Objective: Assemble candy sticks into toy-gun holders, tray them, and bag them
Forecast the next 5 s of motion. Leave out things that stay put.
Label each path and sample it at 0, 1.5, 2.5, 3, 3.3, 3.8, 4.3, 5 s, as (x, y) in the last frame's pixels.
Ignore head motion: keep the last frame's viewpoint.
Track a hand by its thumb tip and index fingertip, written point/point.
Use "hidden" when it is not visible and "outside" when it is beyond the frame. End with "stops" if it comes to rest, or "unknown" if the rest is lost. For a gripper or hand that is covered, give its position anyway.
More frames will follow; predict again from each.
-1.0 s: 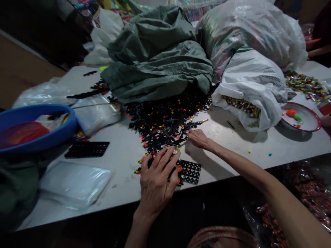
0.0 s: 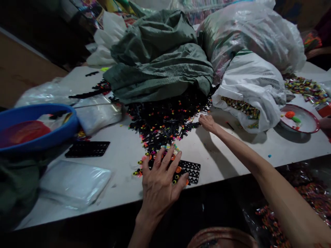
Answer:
black toy gun: (193, 125) (186, 143) hidden hidden hidden hidden hidden hidden
black toy gun: hidden (192, 125) (188, 141) (180, 169) (176, 175) hidden hidden hidden
black toy gun: hidden hidden hidden hidden (171, 138) (190, 145) (177, 162) hidden
left hand: (183, 173)/(183, 153) (177, 173)/(183, 168) (169, 175)/(173, 160) (169, 172)/(173, 165) (173, 177)/(172, 159) (172, 175)/(174, 162) (172, 176)/(175, 155) (171, 176)/(177, 160)
right hand: (203, 124)/(200, 124) (182, 162)/(184, 163) (187, 159)/(190, 156) (183, 183)/(180, 181) (181, 164)/(180, 157) (199, 163)/(197, 161) (180, 172)/(176, 168) (179, 174)/(175, 169)

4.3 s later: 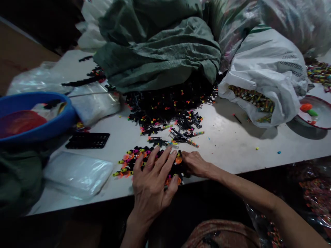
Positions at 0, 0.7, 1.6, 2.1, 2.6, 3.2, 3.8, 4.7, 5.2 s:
black toy gun: (180, 138) (180, 138) (180, 138) (188, 155) (178, 170) hidden hidden hidden hidden
black toy gun: (158, 141) (158, 141) (158, 141) (158, 141) (158, 141) (188, 144) (189, 155) hidden hidden
black toy gun: hidden hidden hidden hidden hidden hidden (154, 130) (151, 137) (188, 147)
left hand: (174, 176)/(177, 154) (172, 176)/(179, 160) (171, 174)/(178, 159) (171, 174)/(177, 161) (179, 182)/(174, 162) (177, 177)/(177, 160) (177, 179)/(176, 160) (174, 181)/(176, 165) (176, 178)/(178, 163)
right hand: (182, 169)/(178, 163) (181, 170)/(177, 164) (183, 158)/(180, 155) (192, 173)/(190, 171) (184, 178)/(184, 176) (193, 160)/(195, 157) (181, 170)/(182, 166) (170, 137)/(168, 136) (181, 162)/(182, 159)

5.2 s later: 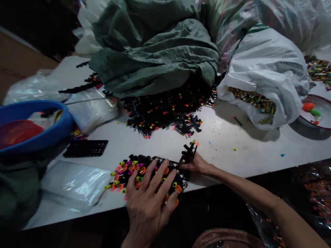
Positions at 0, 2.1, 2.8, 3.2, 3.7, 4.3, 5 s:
black toy gun: hidden (199, 138) (206, 147) (219, 163) (212, 167) (207, 160) (208, 167)
handful of candy sticks: hidden hidden (237, 122) (239, 145) (238, 155) (240, 171) (239, 169)
left hand: (175, 189)/(177, 173) (197, 146)/(200, 134) (208, 154)/(205, 140) (221, 155)/(218, 152) (214, 159)/(211, 153) (209, 152)/(203, 149) (210, 158)/(202, 156)

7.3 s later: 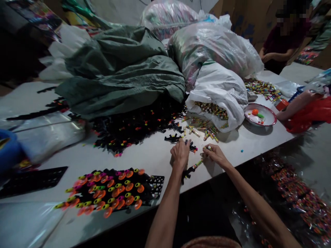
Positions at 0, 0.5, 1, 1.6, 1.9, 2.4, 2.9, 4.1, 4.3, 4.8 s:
black toy gun: (191, 147) (196, 153) (191, 158) (178, 163) (178, 163) (178, 163) (178, 163) (178, 163) (178, 163) hidden
black toy gun: (173, 138) (173, 138) (173, 138) (202, 137) (203, 143) (187, 158) (188, 158) (190, 149) stops
black toy gun: hidden hidden hidden hidden hidden hidden (180, 126) (175, 125) (173, 142) (176, 144)
handful of candy sticks: (208, 149) (213, 144) (213, 145) (222, 145) (222, 146) (215, 152) (213, 156) (215, 143) (214, 145) hidden
left hand: (190, 142)/(187, 142) (195, 155)/(195, 149) (194, 161)/(194, 157) (198, 138)/(203, 134) (205, 145)/(204, 142) (196, 158)/(193, 150) (197, 158)/(196, 154) (183, 132)/(186, 127) (184, 134)/(186, 135) (200, 158)/(203, 155)
right hand: (204, 149)/(204, 152) (208, 145)/(210, 146) (207, 144)/(208, 147) (217, 143)/(217, 144) (216, 145)/(216, 145) (208, 152)/(206, 153) (207, 153)/(204, 154) (211, 146)/(210, 142) (212, 147)/(211, 146) (205, 153)/(201, 152)

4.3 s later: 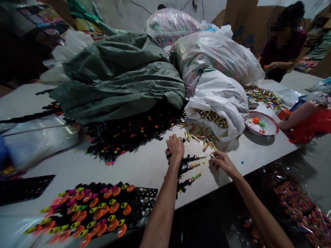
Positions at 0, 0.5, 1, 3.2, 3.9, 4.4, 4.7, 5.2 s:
black toy gun: (170, 151) (172, 156) (172, 156) hidden (185, 176) (186, 174) (187, 179) (180, 200)
left hand: (182, 142)/(185, 143) (198, 171)/(201, 167) (199, 179)/(203, 177) unknown
right hand: (211, 159)/(210, 157) (203, 167)/(199, 165) (205, 177)/(199, 177) (214, 159)/(214, 159) (206, 171)/(205, 168) (205, 173)/(203, 171) (204, 181)/(202, 178) (199, 215)/(193, 208)

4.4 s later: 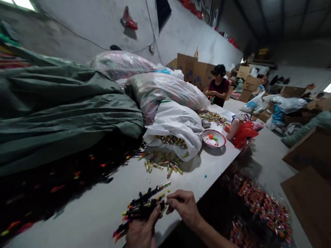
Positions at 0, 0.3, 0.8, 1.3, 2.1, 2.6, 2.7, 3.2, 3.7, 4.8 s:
black toy gun: (144, 211) (144, 215) (133, 242) outside outside hidden hidden hidden hidden hidden
black toy gun: hidden hidden hidden outside outside (106, 225) (106, 238) outside hidden hidden
left hand: (160, 206)/(155, 201) (159, 210)/(153, 203) (153, 242)/(153, 233) outside outside outside outside outside outside unknown
right hand: (167, 202)/(165, 201) (166, 211)/(165, 209) outside outside outside outside/(125, 247) outside outside (171, 200)/(167, 201) outside

